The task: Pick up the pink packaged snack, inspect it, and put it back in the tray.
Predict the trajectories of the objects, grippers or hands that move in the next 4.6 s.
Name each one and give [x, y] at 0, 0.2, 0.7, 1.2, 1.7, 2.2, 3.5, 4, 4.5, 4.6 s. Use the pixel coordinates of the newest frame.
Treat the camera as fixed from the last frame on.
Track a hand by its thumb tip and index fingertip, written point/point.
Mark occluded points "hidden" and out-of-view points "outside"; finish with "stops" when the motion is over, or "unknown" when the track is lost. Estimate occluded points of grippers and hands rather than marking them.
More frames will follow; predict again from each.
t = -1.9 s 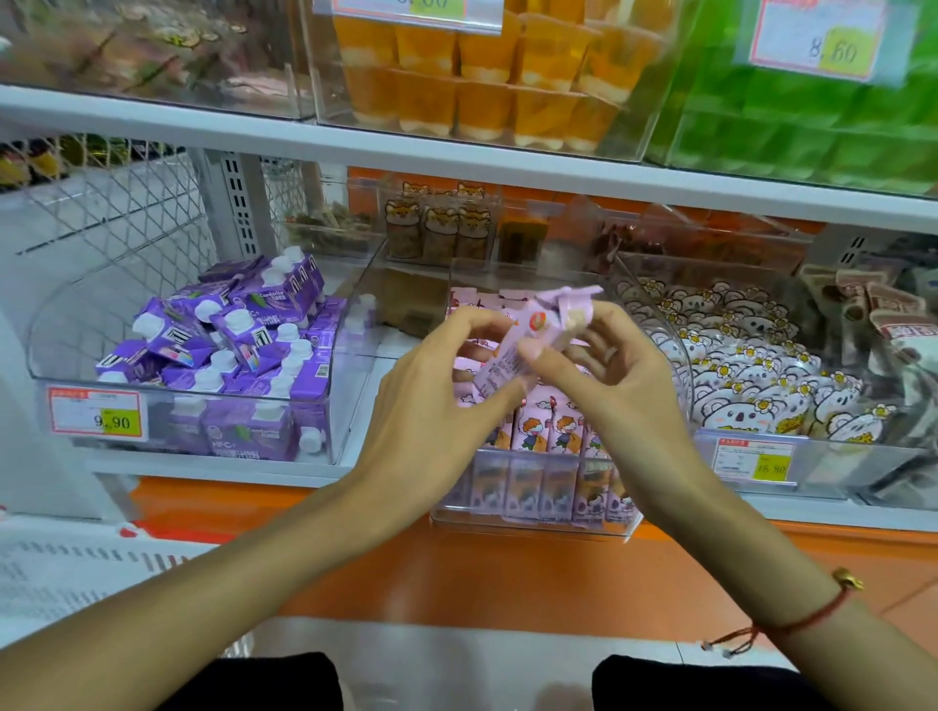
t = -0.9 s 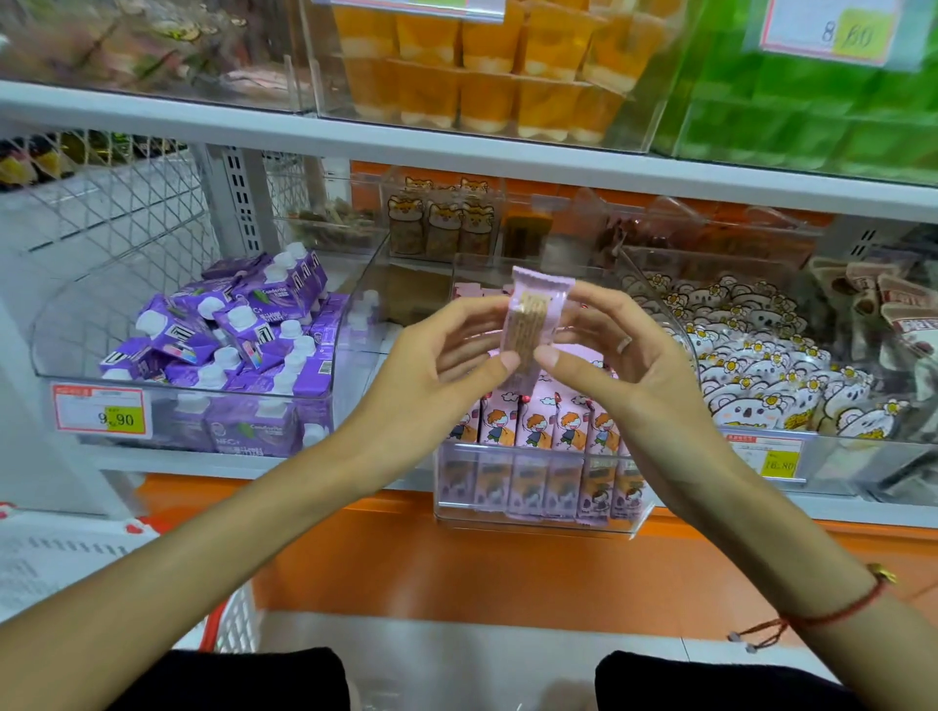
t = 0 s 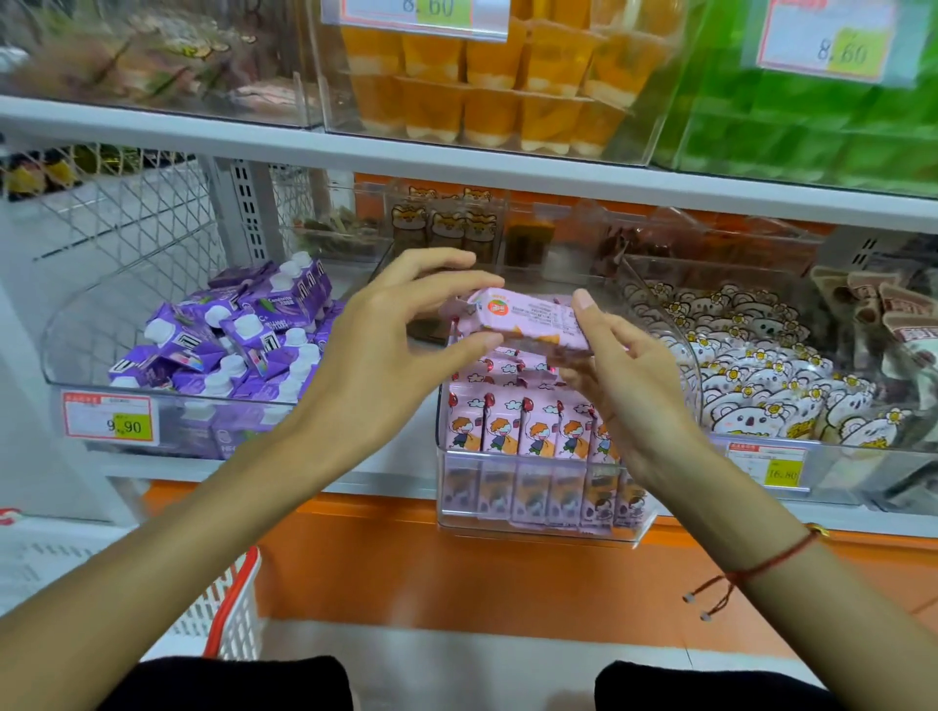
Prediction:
pink packaged snack: [525, 320] [488, 284] [473, 318] hidden hidden hidden hidden hidden hidden hidden
pink packaged snack: hidden hidden hidden hidden [471, 285] [510, 343] [545, 370] [520, 339] [499, 286] [519, 292]
left hand: [497, 333]/[500, 272] [469, 297]/[462, 240] [492, 322]/[492, 288] [481, 354]/[481, 344] [457, 228]/[466, 225] [479, 287]/[496, 259] [540, 360]/[554, 362] [506, 376]/[514, 317] [499, 321]/[451, 230] [501, 322]/[460, 218]
right hand: [577, 296]/[551, 313] [534, 346]/[539, 317] [513, 391]/[512, 358] [513, 393]/[511, 359] [516, 388]/[514, 352] [505, 368]/[498, 337] [550, 337]/[540, 354] [530, 372]/[533, 321] [545, 335]/[538, 302] [563, 323]/[537, 306]

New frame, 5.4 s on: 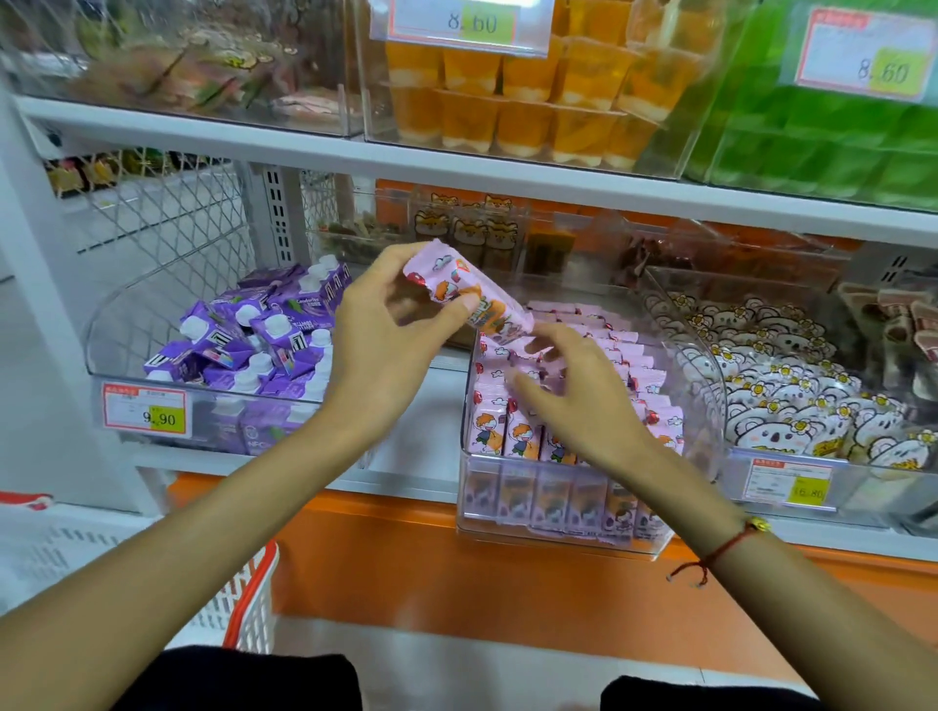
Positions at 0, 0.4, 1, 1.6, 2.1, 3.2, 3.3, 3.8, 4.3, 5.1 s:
pink packaged snack: [469, 292] [491, 310] hidden hidden hidden hidden hidden hidden hidden hidden
pink packaged snack: hidden hidden hidden [497, 319] [543, 338] [555, 324] [559, 334] [563, 325] [533, 310] [453, 287]
left hand: [473, 300]/[455, 257] [504, 308]/[505, 264] [512, 364]/[523, 350] [498, 261]/[501, 259] [514, 287]/[523, 267] [550, 350]/[553, 305] [551, 340]/[560, 312] [542, 363]/[563, 304] [548, 339]/[518, 305] [452, 284]/[436, 242]
right hand: [507, 366]/[518, 333] [494, 397]/[497, 364] [515, 395]/[508, 360] [528, 400]/[521, 376] [532, 362]/[525, 325] [562, 347]/[568, 304] [575, 336]/[574, 312] [559, 365]/[569, 307] [533, 379]/[557, 316] [527, 363]/[532, 335]

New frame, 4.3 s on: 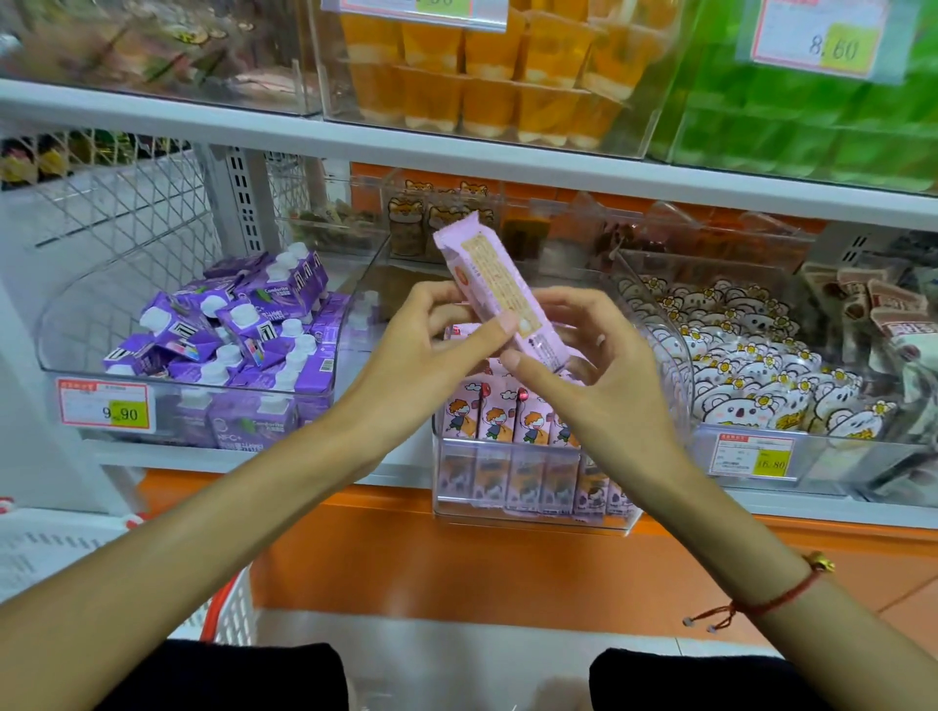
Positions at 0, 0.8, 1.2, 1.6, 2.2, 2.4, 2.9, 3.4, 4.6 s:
pink packaged snack: [500, 292] [420, 271] [433, 288] [464, 310] [471, 332] [471, 347] hidden hidden hidden
pink packaged snack: hidden hidden hidden hidden hidden hidden [473, 376] [486, 306] [539, 340]
left hand: [514, 320]/[486, 287] [418, 267]/[401, 224] [441, 288]/[419, 243] [475, 310]/[478, 274] [486, 338]/[467, 317] [474, 334]/[465, 326] [483, 366]/[479, 364] [475, 225]/[481, 226] [542, 342]/[529, 340]
right hand: [501, 361]/[524, 297] [498, 346]/[504, 318] [454, 392]/[459, 348] [460, 401]/[467, 371] [461, 408]/[482, 362] [473, 405]/[480, 349] [497, 408]/[497, 377] [488, 338]/[498, 288] [545, 293]/[530, 320]

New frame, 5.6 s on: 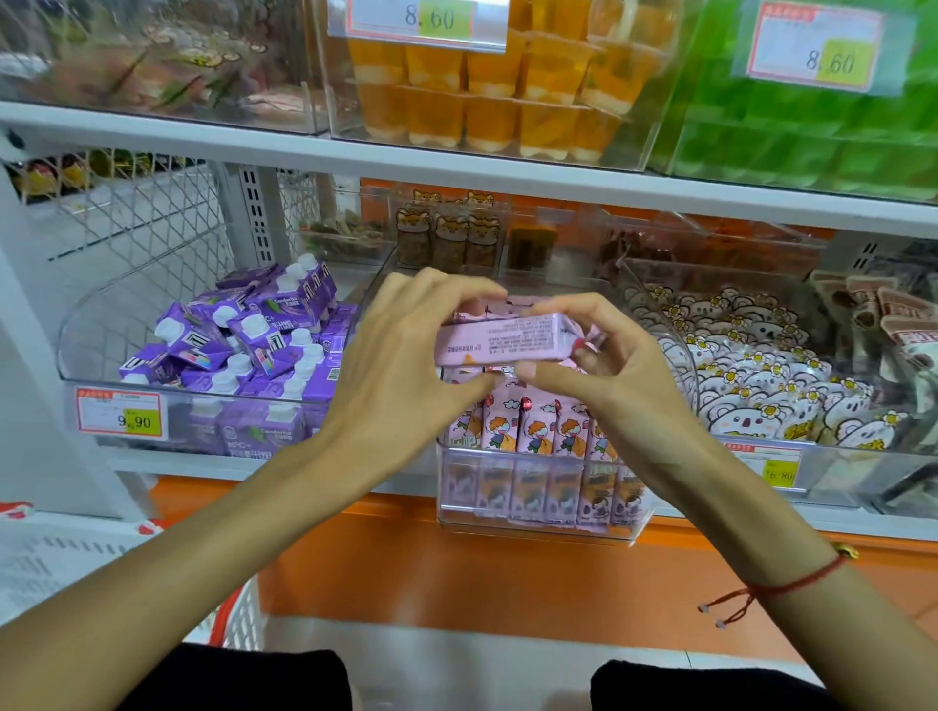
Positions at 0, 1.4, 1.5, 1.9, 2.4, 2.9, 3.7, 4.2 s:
pink packaged snack: [509, 340] [466, 330] [479, 359] hidden hidden hidden hidden hidden
pink packaged snack: [463, 447] [463, 447] [463, 447] [470, 437] [475, 316] [535, 331] [529, 322] [549, 378]
left hand: [498, 375]/[503, 300] [481, 341]/[478, 284] [487, 358]/[488, 327] [495, 418]/[487, 380] [485, 294]/[476, 258] [523, 392]/[522, 326] [527, 360]/[522, 300] [541, 345]/[557, 369]
right hand: [522, 370]/[527, 316] [468, 430]/[472, 391] [469, 429]/[471, 388] [483, 418]/[481, 375] [487, 392]/[500, 332] [524, 338]/[516, 334] [523, 337]/[533, 300] [545, 325]/[528, 345]

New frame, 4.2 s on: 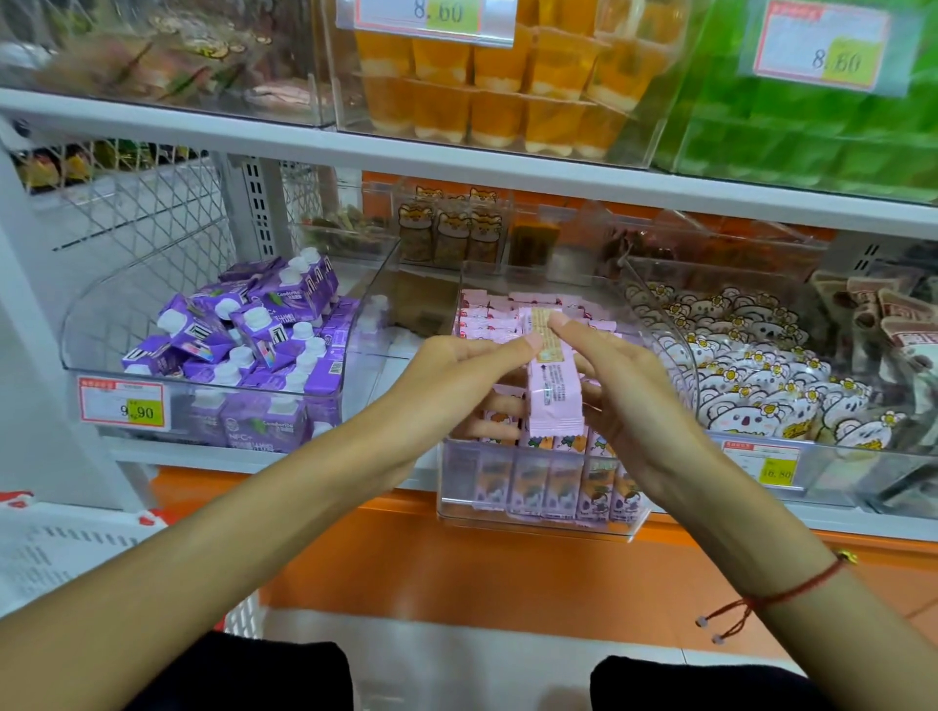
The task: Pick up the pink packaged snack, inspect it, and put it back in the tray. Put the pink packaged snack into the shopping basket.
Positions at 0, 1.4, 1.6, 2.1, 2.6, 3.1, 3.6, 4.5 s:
pink packaged snack: [551, 372] [478, 366] [464, 429] [465, 438] stops
pink packaged snack: hidden hidden hidden hidden hidden [500, 289] [512, 355] [412, 246]
left hand: [544, 340]/[560, 364] [509, 363]/[484, 320] [486, 409]/[494, 338] [464, 361]/[462, 323] [457, 347]/[460, 325] [456, 348]/[459, 336] [537, 379]/[504, 279] [394, 267]/[400, 235]
right hand: [548, 321]/[531, 340] [540, 364]/[513, 356] [525, 400]/[505, 386] [479, 391]/[458, 357] [506, 287]/[499, 287] [503, 271]/[503, 274] [551, 299]/[546, 303] [562, 321]/[549, 305]

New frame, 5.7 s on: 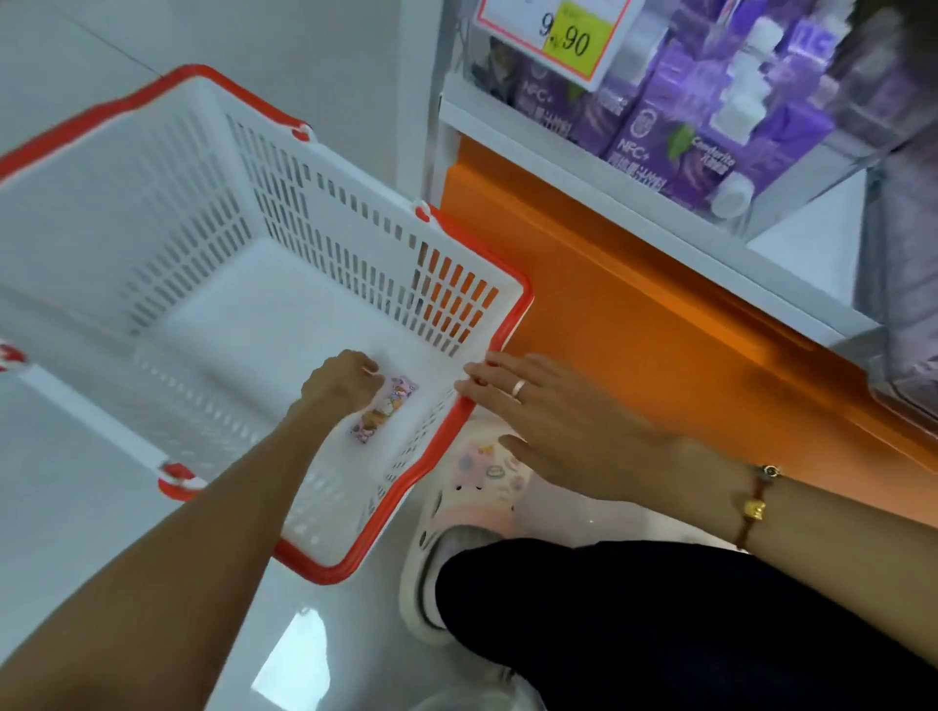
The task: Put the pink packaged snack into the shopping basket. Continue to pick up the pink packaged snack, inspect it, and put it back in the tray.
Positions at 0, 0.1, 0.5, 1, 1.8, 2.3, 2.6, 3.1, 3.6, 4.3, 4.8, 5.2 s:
left hand: [381, 373]/[374, 366] [414, 345]/[408, 339] outside outside outside outside outside outside outside outside outside outside
right hand: [489, 439]/[456, 373] [505, 438]/[474, 375] outside outside outside outside outside outside outside outside outside outside

